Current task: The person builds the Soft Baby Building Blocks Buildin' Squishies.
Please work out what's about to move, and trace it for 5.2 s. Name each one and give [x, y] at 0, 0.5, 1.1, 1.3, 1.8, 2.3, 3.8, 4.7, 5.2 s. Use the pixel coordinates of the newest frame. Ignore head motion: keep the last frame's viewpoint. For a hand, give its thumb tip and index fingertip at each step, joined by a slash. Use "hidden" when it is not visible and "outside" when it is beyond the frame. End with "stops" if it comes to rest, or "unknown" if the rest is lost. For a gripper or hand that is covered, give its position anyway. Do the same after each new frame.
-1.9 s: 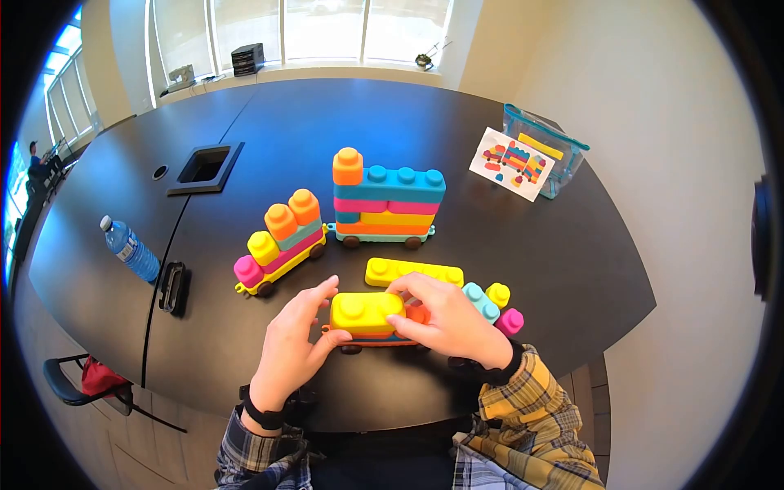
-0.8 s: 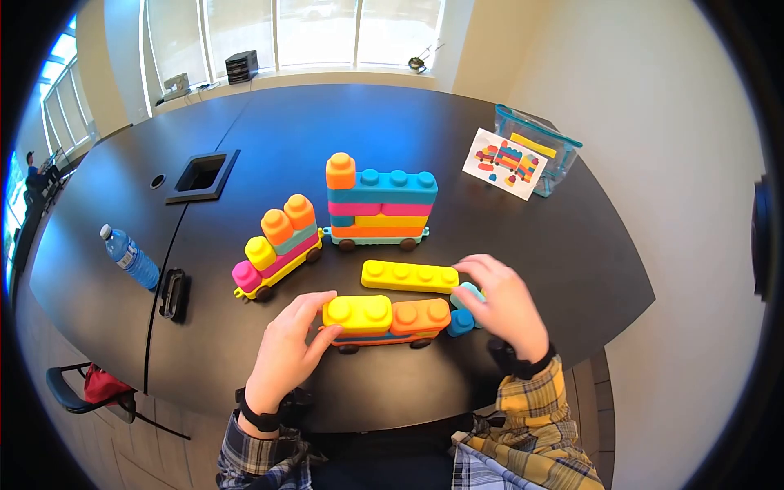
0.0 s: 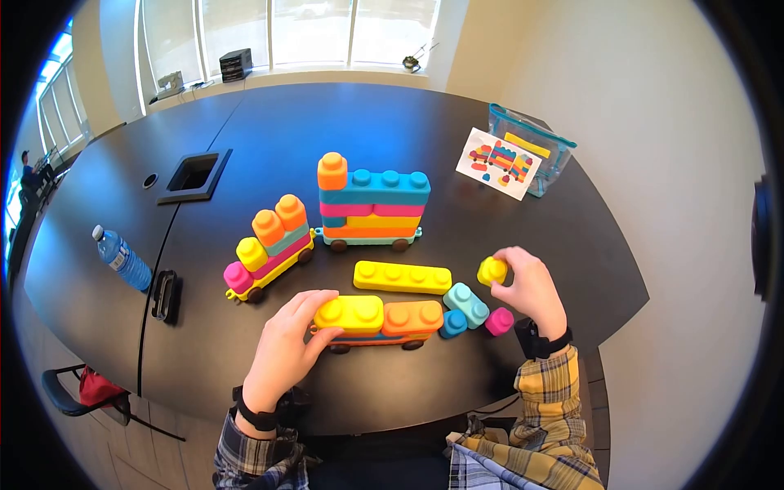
yellow single-stud block: [492, 271] [402, 309] [396, 312] [397, 314] [390, 322] stops
blue single-stud block: [453, 322] [453, 322] [453, 322] [453, 322] [453, 322] [452, 316] [422, 323] stops
long yellow four-stud block: [402, 278] [402, 278] [402, 278] [402, 278] [402, 278] [402, 278] [403, 276] [376, 296] [377, 301]
left hand: [336, 327]/[332, 291] [334, 326]/[331, 292] [333, 327]/[327, 291] [332, 324]/[325, 284] [328, 320]/[323, 292] [327, 319]/[322, 292] [329, 319]/[325, 289] [313, 298]/[310, 266] [320, 305]/[313, 279]
right hand: [491, 283]/[494, 261] [416, 319]/[401, 286] [403, 323]/[393, 290] [402, 324]/[393, 289] [457, 312]/[457, 289] [463, 323]/[464, 303] [439, 283]/[443, 267] [437, 290]/[436, 270] [433, 301]/[434, 278]

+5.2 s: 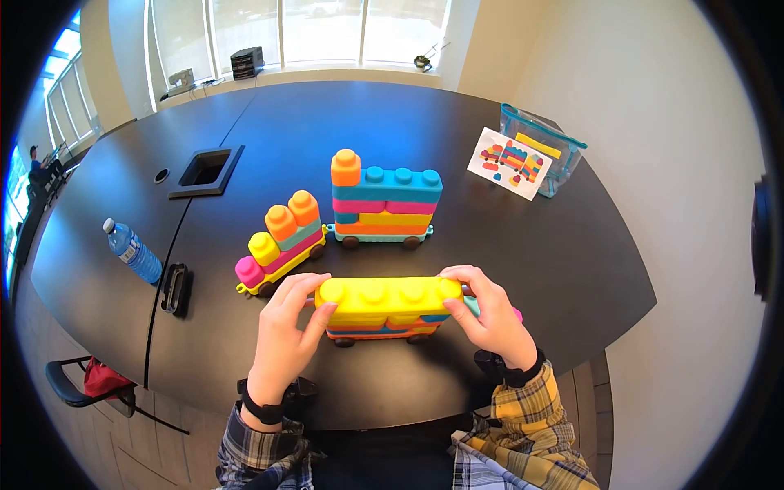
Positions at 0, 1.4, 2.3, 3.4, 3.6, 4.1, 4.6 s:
blue single-stud block: [435, 317] [435, 317] [435, 317] [435, 317] [435, 317] [435, 317] [456, 314]
light teal two-stud block: [472, 305] [475, 303] [392, 280] [388, 285] stops
pink single-stud block: [517, 315] [517, 315] [517, 315] [517, 315] [509, 321] [504, 287] [460, 289]
right hand: [444, 298]/[445, 274] [473, 292]/[481, 270] [409, 296]/[392, 258] [485, 310]/[492, 266] [504, 324]/[512, 295] [492, 293]/[495, 255] [452, 301]/[440, 256]

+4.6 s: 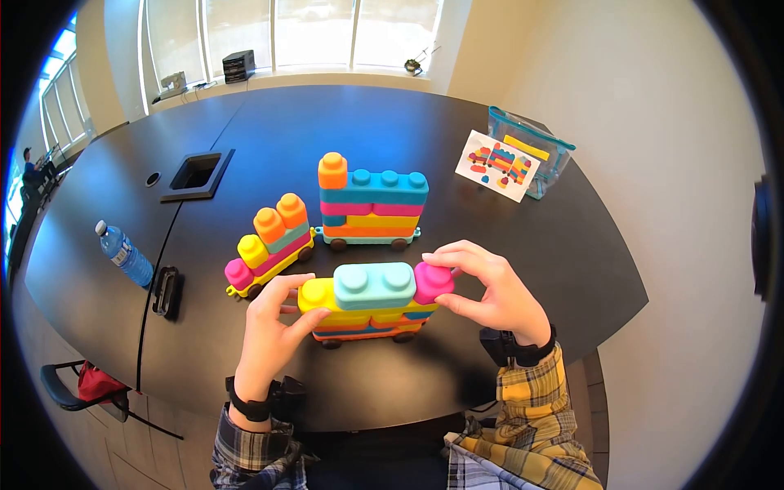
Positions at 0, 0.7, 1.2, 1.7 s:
yellow two-stud block: [343, 321] [376, 304] [452, 243] [453, 241]
yellow single-stud block: [387, 317] [424, 311] [485, 264] [485, 261]
blue single-stud block: [437, 315] [458, 313] [508, 274] [508, 269]
long yellow four-stud block: [371, 310] [412, 297] [475, 240] [477, 238]
light teal two-stud block: [374, 284] [429, 275] [493, 225] [494, 222]
pink single-stud block: [432, 282] [487, 282] [532, 244] [531, 239]
orange wheeled wagon with stacked blocks: [368, 333] [402, 319] [464, 276] [463, 273]
left hand: [327, 308]/[310, 274] [351, 302]/[349, 278] [427, 242]/[427, 231] [428, 249]/[428, 228]
right hand: [438, 301]/[425, 256] [446, 320]/[444, 281] [498, 283]/[503, 266] [498, 281]/[505, 260]

